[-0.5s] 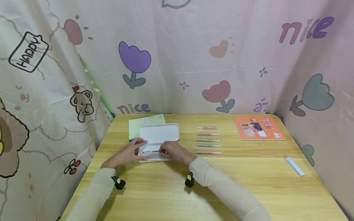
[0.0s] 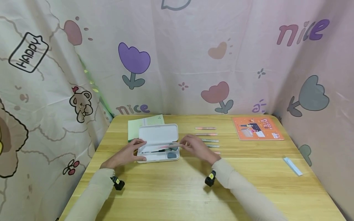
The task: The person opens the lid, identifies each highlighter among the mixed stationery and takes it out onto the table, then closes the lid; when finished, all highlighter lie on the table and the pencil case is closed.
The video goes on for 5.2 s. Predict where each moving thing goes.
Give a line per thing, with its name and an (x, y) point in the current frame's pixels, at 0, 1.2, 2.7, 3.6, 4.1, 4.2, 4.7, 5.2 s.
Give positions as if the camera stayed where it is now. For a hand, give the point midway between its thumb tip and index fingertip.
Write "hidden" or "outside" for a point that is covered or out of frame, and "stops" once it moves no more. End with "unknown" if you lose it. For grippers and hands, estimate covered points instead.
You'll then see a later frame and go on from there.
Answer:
pink-orange highlighter: (170, 146) (208, 159) (207, 159) (207, 159) (207, 159) (207, 159) (208, 159) hidden
right hand: (177, 147) (216, 162) (216, 162) (216, 162) (216, 161) (216, 161) (207, 148) (176, 139)

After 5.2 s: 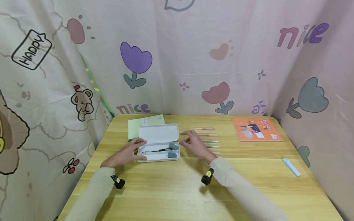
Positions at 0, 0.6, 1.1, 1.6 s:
right hand: (177, 139) (174, 135) (171, 134) (168, 149)

